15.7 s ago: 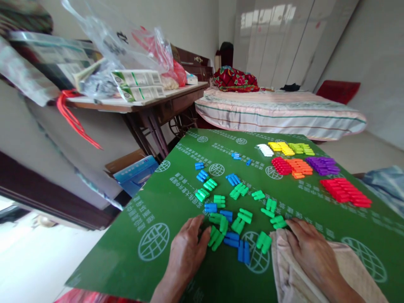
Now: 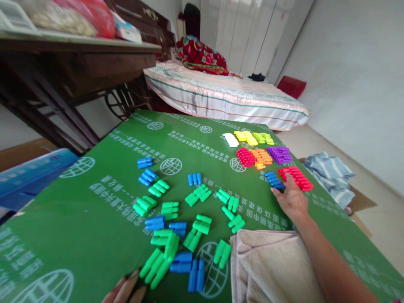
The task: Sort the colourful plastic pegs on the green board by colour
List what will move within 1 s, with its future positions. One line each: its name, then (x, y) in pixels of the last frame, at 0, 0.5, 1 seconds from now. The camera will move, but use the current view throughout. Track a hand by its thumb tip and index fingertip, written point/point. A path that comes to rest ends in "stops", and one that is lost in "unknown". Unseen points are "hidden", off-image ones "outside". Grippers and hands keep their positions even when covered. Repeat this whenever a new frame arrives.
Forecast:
right hand: (275, 187)/(285, 174) (237, 190)/(233, 183) (196, 188)/(192, 184)

